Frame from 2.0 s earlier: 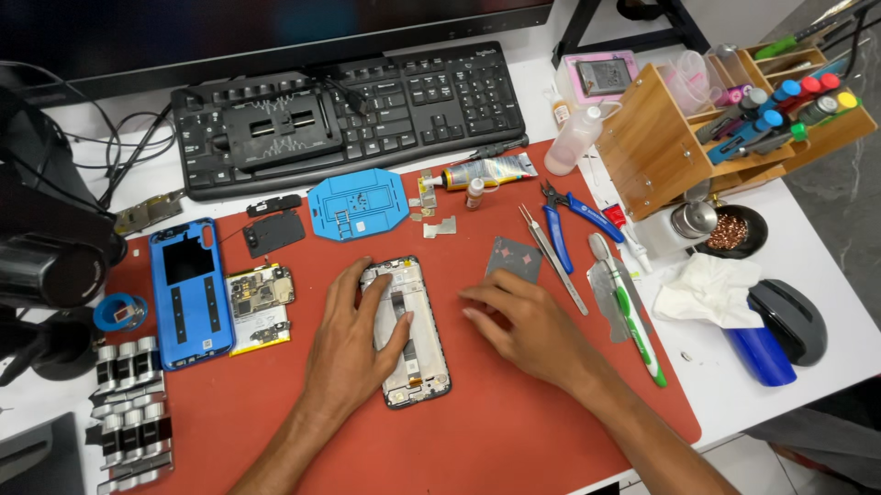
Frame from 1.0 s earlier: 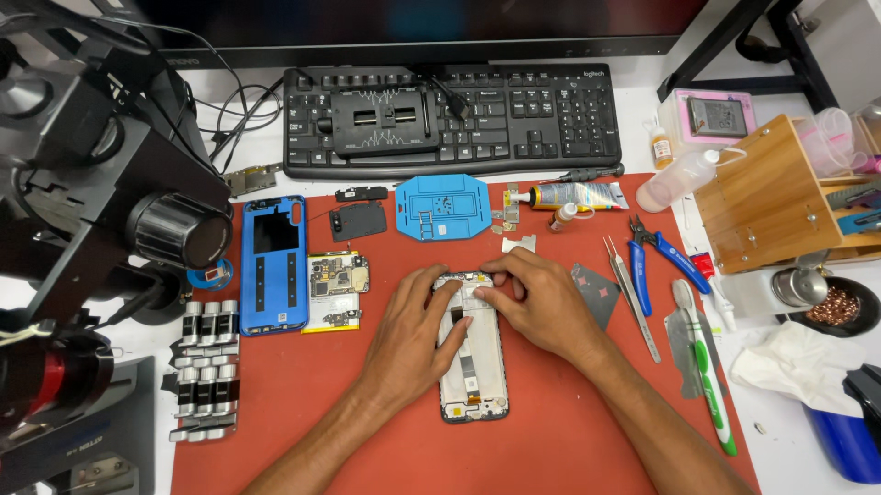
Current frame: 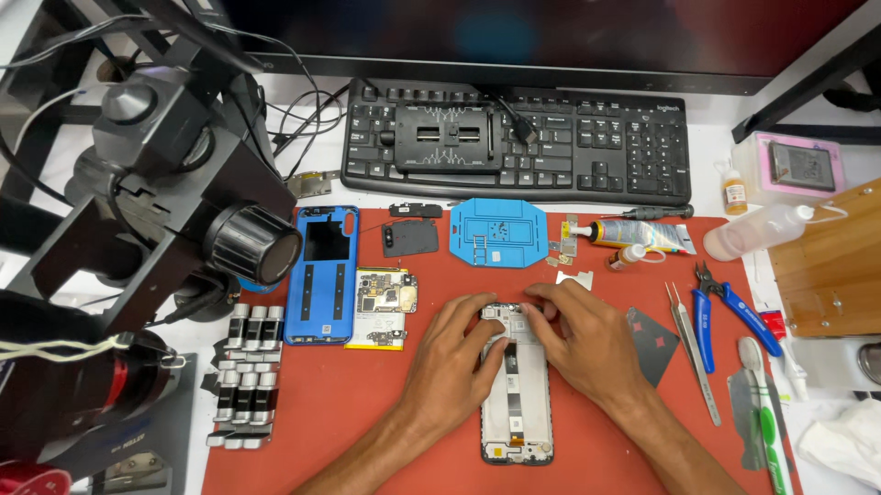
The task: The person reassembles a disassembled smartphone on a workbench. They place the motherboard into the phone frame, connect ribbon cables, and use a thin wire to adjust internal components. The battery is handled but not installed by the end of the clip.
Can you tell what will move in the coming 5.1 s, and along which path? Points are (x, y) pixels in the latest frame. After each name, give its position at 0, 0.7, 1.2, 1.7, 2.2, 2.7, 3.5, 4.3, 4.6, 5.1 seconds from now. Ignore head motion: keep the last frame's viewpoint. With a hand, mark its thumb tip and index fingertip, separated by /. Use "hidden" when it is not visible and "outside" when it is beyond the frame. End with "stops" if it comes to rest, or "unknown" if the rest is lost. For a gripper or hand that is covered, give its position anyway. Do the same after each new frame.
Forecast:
phone motherboard: (387, 290) (389, 291) (428, 292) (515, 305) (512, 320) (512, 326) stops
left hand: (504, 336)/(500, 328) (353, 265)/(364, 295) (399, 280)/(398, 255) (479, 308)/(494, 282) (482, 327)/(499, 299) (469, 327)/(488, 306) (475, 342)/(496, 306) (489, 350)/(492, 301) (490, 348)/(492, 296) (490, 349)/(500, 303)
right hand: (527, 307)/(527, 294) (418, 315)/(410, 276) (449, 313)/(453, 277) (541, 326)/(545, 291) (541, 339)/(541, 303) (543, 344)/(541, 308) (542, 343)/(538, 312) (537, 345)/(534, 307) (535, 346)/(529, 307) (530, 342)/(530, 303)

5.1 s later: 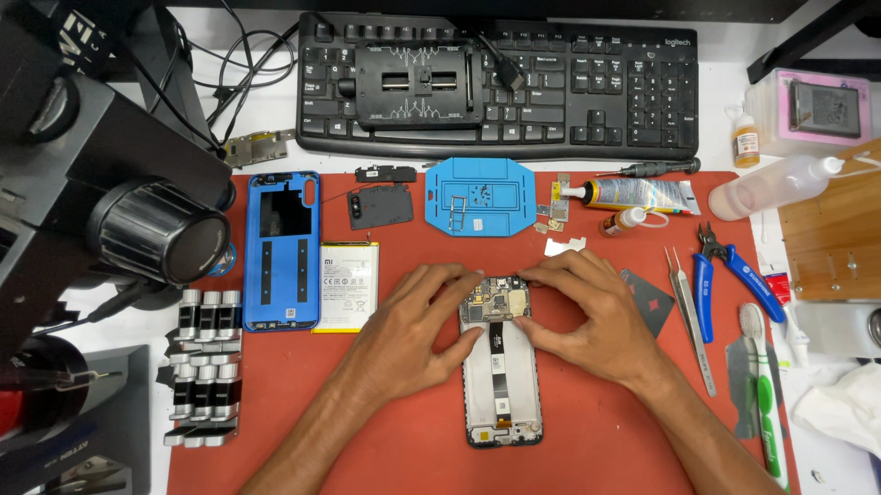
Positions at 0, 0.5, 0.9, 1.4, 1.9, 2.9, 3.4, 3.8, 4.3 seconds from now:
left hand: (473, 327)/(483, 278) (473, 330)/(474, 282) (474, 329)/(473, 281) (473, 329)/(473, 286) (478, 325)/(488, 314) stops
right hand: (517, 316)/(517, 275) (522, 321)/(523, 279) (523, 326)/(524, 280) (520, 324)/(523, 281) (525, 311)/(524, 283) (507, 319)/(497, 292) (515, 314)/(503, 282) (497, 320)/(495, 289) (502, 321)/(500, 291)

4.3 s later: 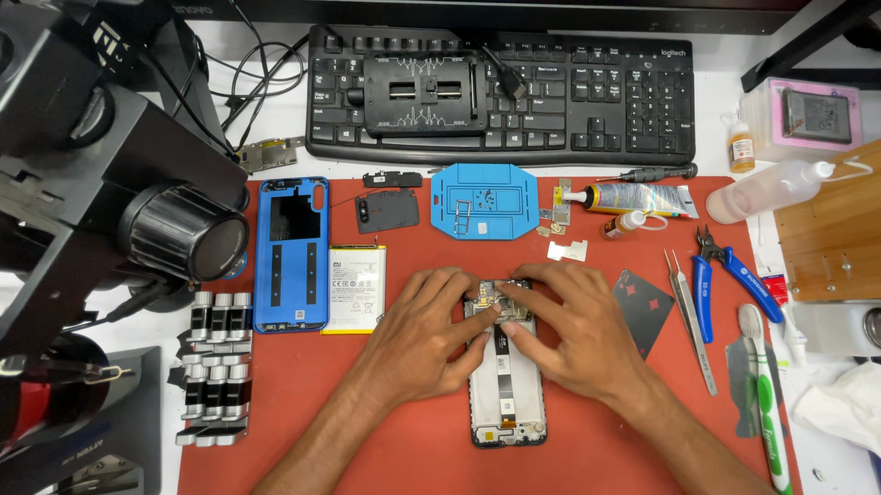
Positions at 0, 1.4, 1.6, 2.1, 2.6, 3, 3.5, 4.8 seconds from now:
left hand: (485, 332)/(491, 320) (500, 340)/(493, 311) (499, 343)/(494, 313) (505, 348)/(514, 315) (507, 341)/(513, 314) (487, 338)/(514, 314) (485, 337)/(501, 314) (469, 338)/(493, 323)
right hand: (506, 322)/(504, 293) (519, 318)/(524, 320) (520, 319)/(529, 321) (556, 301)/(543, 296) (572, 300)/(529, 300) (556, 303)/(527, 307) stops

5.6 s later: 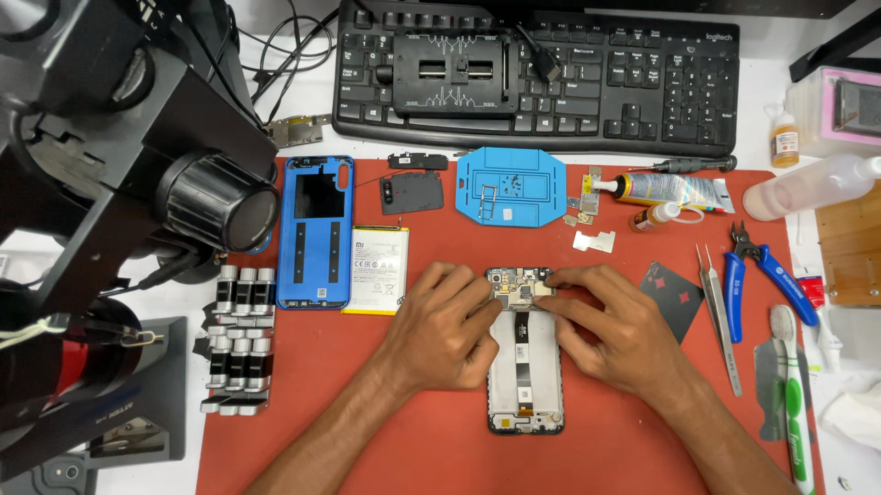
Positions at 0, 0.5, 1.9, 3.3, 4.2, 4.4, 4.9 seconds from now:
small charging-port circuit board: (401, 300) (401, 300) (401, 300) (516, 316) (590, 294) (620, 280) (632, 273)
left hand: (479, 320)/(498, 312) (478, 321)/(498, 311) (396, 258)/(387, 232) (499, 328)/(493, 317) (482, 413)/(573, 362) (495, 408)/(567, 370) (493, 370)/(550, 325)
right hand: (558, 306)/(547, 308) (558, 307)/(547, 308) (562, 304)/(541, 298) (546, 328)/(539, 310) (597, 277)/(593, 284) (629, 266)/(621, 272) (641, 259)/(632, 264)

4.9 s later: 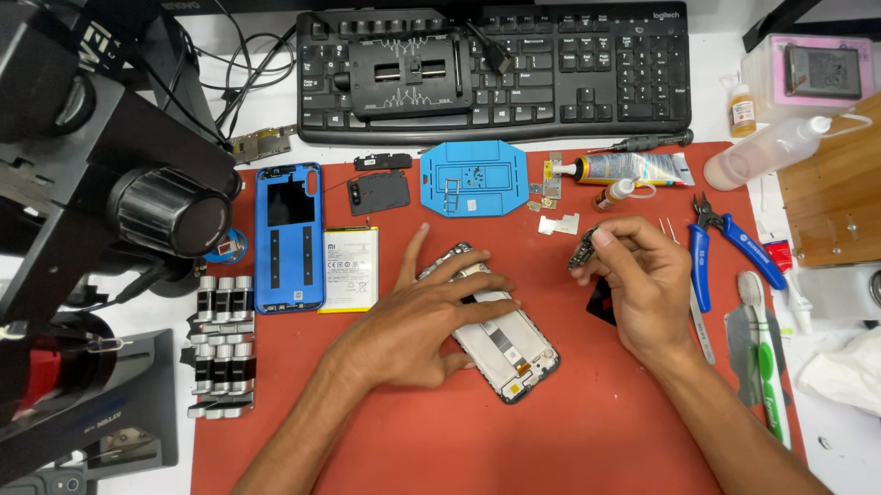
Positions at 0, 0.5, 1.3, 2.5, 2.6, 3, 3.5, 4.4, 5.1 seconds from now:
smartphone frame with ribbon cable: (490, 323) (485, 318) (483, 348) (494, 384) stops
small charging-port circuit board: (584, 249) (555, 256) (511, 279) (488, 308) stops
left hand: (467, 356)/(517, 308) (501, 355)/(483, 281) (483, 300)/(471, 263) (472, 329)/(481, 300) (471, 329)/(483, 298) (469, 324)/(481, 303) (469, 323)/(480, 307) (467, 314)/(477, 305) (471, 313)/(479, 302)
right hand: (600, 237)/(593, 242) (560, 254)/(558, 243) (530, 283)/(519, 263) (514, 309)/(511, 294) (508, 310)/(505, 299) (505, 313)/(501, 303) (513, 314)/(502, 304) (511, 305)/(512, 312) (507, 306)/(507, 308)

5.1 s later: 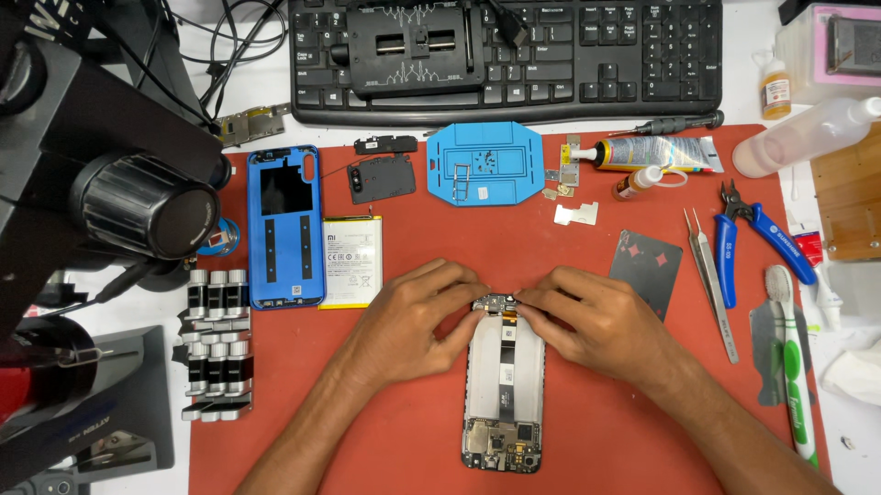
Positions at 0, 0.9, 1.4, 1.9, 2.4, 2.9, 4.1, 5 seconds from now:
left hand: (482, 311)/(491, 299) (488, 317)/(490, 310) (472, 310)/(486, 312) (474, 317)/(488, 315) (470, 323)/(491, 314) (464, 325)/(491, 316) (486, 314)/(486, 321) (491, 325)/(478, 323)
right hand: (520, 302)/(520, 304) (527, 305)/(523, 304) (523, 302)/(518, 301) (524, 304)/(519, 307) (530, 302)/(521, 309) (530, 321)/(528, 314) (517, 326)/(519, 314) (516, 330)/(521, 316)

